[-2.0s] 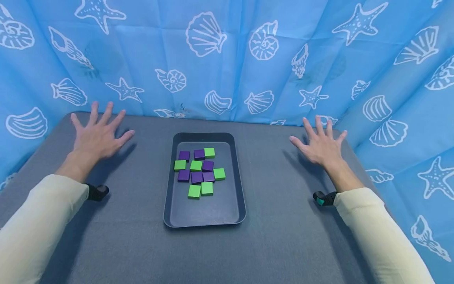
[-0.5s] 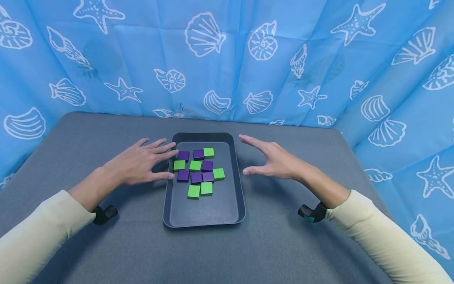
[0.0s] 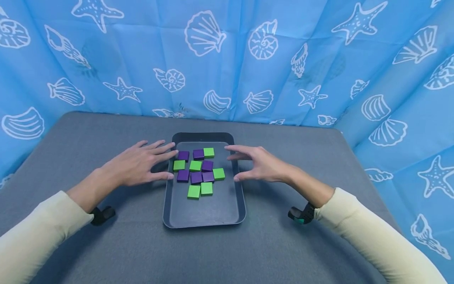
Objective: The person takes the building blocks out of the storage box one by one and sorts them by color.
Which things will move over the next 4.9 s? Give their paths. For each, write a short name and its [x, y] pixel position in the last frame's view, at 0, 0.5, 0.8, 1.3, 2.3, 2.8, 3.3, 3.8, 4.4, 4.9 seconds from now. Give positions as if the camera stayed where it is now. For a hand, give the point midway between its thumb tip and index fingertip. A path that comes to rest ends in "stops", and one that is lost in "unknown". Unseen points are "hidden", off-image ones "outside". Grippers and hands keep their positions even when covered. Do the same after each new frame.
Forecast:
green block: [219, 174] [219, 174] [219, 174] [219, 174] [220, 172] [223, 167] [240, 149] [260, 144] [259, 150] [259, 150]
right hand: [233, 164] [228, 165] [223, 166] [221, 166] [219, 166] [222, 160] [240, 141] [263, 138] [264, 146] [261, 144]

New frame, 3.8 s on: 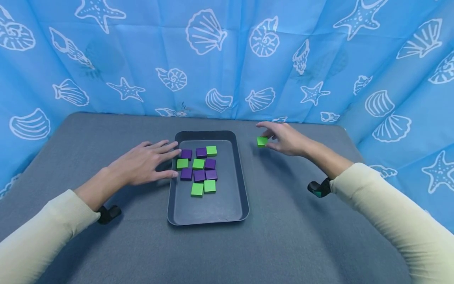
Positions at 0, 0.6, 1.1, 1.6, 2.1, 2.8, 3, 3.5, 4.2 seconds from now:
purple block: [211, 175] [211, 175] [211, 175] [211, 175] [211, 175] [211, 175] [211, 175] [210, 175] [218, 162]
right hand: [265, 136] [266, 143] [263, 142] [240, 145] [221, 167] [213, 172] [214, 172] [212, 170] [221, 156]

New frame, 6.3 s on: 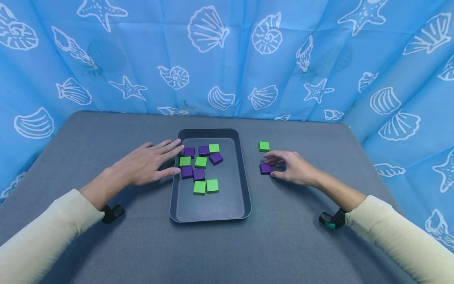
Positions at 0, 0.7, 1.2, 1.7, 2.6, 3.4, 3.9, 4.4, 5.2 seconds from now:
purple block: [216, 159] [216, 159] [216, 159] [216, 159] [210, 161] [210, 160] [240, 158] [266, 159] [279, 168]
right hand: [272, 166] [245, 149] [225, 154] [220, 154] [215, 158] [216, 157] [244, 155] [272, 156] [285, 167]

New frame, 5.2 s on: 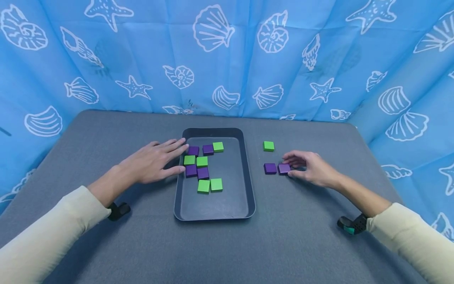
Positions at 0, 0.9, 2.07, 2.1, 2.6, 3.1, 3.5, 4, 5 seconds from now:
green block: [216, 185] [216, 185] [216, 185] [216, 185] [216, 185] [215, 183] [218, 176] [239, 165] [283, 147]
right hand: [290, 167] [283, 158] [218, 180] [217, 180] [216, 181] [215, 179] [218, 172] [238, 159] [287, 144]

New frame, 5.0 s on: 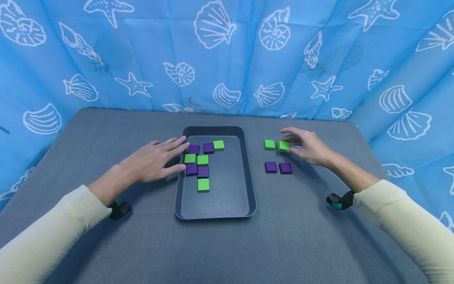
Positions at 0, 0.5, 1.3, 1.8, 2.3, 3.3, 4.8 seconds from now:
green block: [219, 145] [219, 145] [219, 145] [219, 145] [219, 145] [218, 146] [258, 145]
right hand: [288, 142] [288, 144] [276, 136] [242, 137] [229, 139] [223, 140] [263, 141]

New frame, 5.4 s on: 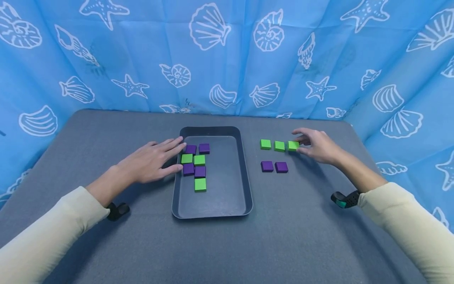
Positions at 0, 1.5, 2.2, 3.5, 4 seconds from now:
right hand: [299, 142] [289, 136] [235, 135] [208, 146] [208, 145]

